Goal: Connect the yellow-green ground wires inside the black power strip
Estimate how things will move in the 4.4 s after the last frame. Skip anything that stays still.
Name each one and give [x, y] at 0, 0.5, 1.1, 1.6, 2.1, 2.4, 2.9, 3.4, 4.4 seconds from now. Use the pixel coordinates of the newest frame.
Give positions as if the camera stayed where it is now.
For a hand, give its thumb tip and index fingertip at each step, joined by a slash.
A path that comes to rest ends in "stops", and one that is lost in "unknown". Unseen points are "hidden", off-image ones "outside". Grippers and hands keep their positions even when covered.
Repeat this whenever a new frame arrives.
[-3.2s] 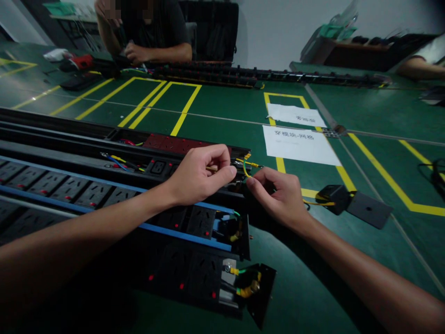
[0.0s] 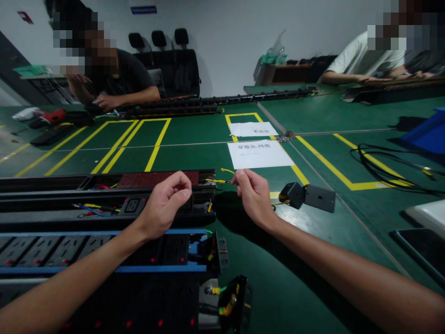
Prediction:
short yellow-green ground wire: [230, 172] [232, 170] [231, 170] [224, 170] [225, 171] [207, 192] [187, 184] [193, 192] [191, 199]
left hand: [190, 189]/[188, 197] [187, 187]/[185, 191] [194, 186]/[195, 184] [198, 189]/[195, 177] [202, 200]/[204, 198] [191, 193]/[195, 195] [187, 174]/[182, 186] [192, 185]/[187, 192] [189, 188]/[186, 196]
right hand: [238, 170]/[233, 186] [239, 170]/[234, 184] [238, 170]/[234, 184] [232, 175]/[231, 187] [233, 173]/[233, 187] [218, 198]/[216, 204] [223, 205]/[212, 202] [219, 213]/[209, 213] [219, 207]/[214, 212]

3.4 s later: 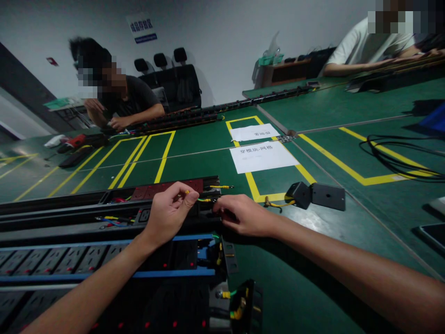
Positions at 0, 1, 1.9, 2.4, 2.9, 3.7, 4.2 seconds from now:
short yellow-green ground wire: [198, 199] [197, 206] [198, 207] [214, 214] [225, 180] [229, 180] [211, 199]
left hand: [197, 193]/[193, 200] [195, 196]/[193, 203] [197, 197]/[195, 204] [211, 213]/[214, 207] [194, 194]/[193, 193] [195, 194]/[205, 185] [205, 203]/[207, 198]
right hand: [225, 218]/[216, 218] [226, 212]/[220, 217] [239, 197]/[230, 197] [222, 217]/[216, 215] [229, 187]/[227, 192] [229, 186]/[226, 181] [220, 208]/[208, 202]

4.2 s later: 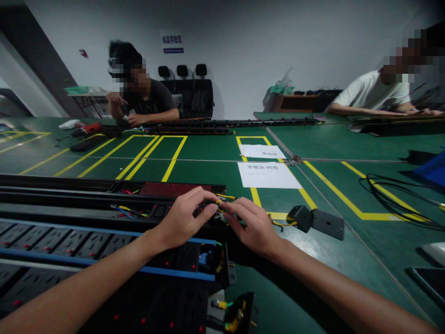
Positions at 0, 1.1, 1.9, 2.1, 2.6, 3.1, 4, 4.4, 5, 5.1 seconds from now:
short yellow-green ground wire: [221, 205] [212, 212] [213, 211] [217, 212] [219, 205] [221, 203] [220, 202] [219, 202] [219, 206] [218, 208]
left hand: [217, 207]/[218, 203] [213, 196]/[206, 204] [218, 211]/[207, 214] [220, 221]/[203, 216] [215, 207]/[194, 230] [219, 215]/[207, 220] [213, 201]/[198, 222] [212, 196]/[198, 220] [214, 202]/[204, 225] [213, 201]/[202, 223]
right hand: [228, 215]/[217, 207] [221, 214]/[214, 219] [222, 218]/[216, 214] [224, 215]/[217, 213] [225, 207]/[226, 222] [228, 201]/[229, 217] [230, 205]/[224, 211] [228, 207]/[230, 218] [224, 211]/[225, 224] [223, 216]/[222, 226]

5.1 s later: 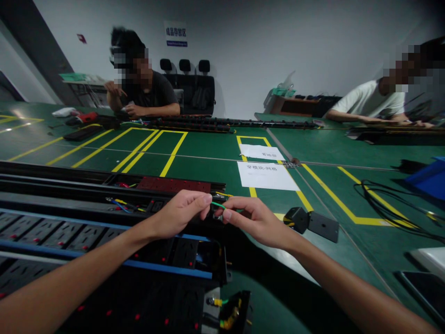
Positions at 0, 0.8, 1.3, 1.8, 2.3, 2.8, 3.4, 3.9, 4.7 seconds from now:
short yellow-green ground wire: [218, 205] [218, 210] [242, 184] [234, 192] [233, 193] [233, 194] [230, 197] [226, 198] [232, 195]
left hand: [214, 198]/[201, 220] [216, 197]/[199, 218] [213, 201]/[216, 205] [218, 210]/[220, 210] [220, 210]/[217, 204] [220, 209]/[215, 202] [224, 216]/[217, 207] [226, 226]/[217, 212] [225, 217]/[217, 212]
right hand: [223, 214]/[221, 224] [221, 220]/[227, 233] [235, 188]/[235, 192] [226, 199]/[226, 209] [225, 199]/[227, 210] [225, 199]/[225, 211] [224, 203]/[224, 212] [222, 207]/[223, 221] [226, 201]/[225, 211]

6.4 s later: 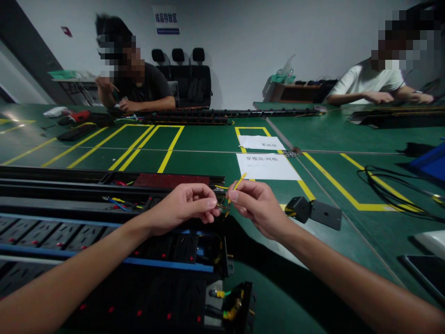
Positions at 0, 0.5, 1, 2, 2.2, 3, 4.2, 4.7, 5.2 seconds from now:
left hand: [221, 204]/[215, 206] [219, 197]/[210, 197] stops

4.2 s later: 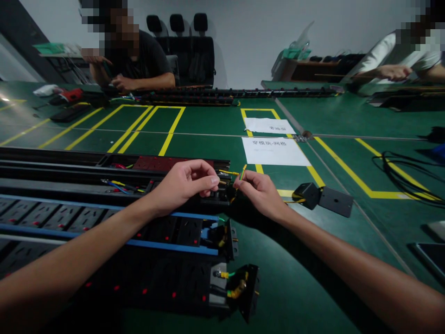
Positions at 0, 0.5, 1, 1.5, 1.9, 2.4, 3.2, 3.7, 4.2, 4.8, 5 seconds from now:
short yellow-green ground wire: [241, 181] [240, 181] [240, 180] [240, 180] [240, 179] [240, 180] [239, 179] [243, 175] [240, 171] [224, 175] [225, 176]
left hand: [223, 180]/[216, 182] [222, 180]/[215, 182] [222, 180]/[216, 181] [223, 181]/[216, 182] [223, 181]/[216, 181] [224, 181]/[215, 181] [223, 178]/[213, 180] [223, 179]/[213, 180] [230, 190]/[222, 187] [232, 206]/[219, 193] [230, 206]/[217, 196]
right hand: [236, 181]/[239, 190] [237, 182]/[238, 190] [236, 182]/[239, 191] [237, 181]/[242, 191] [237, 181]/[244, 191] [236, 181]/[244, 191] [235, 180]/[239, 191] [239, 175]/[238, 184] [233, 175]/[229, 183] [227, 183]/[225, 182] [226, 182]/[226, 176]

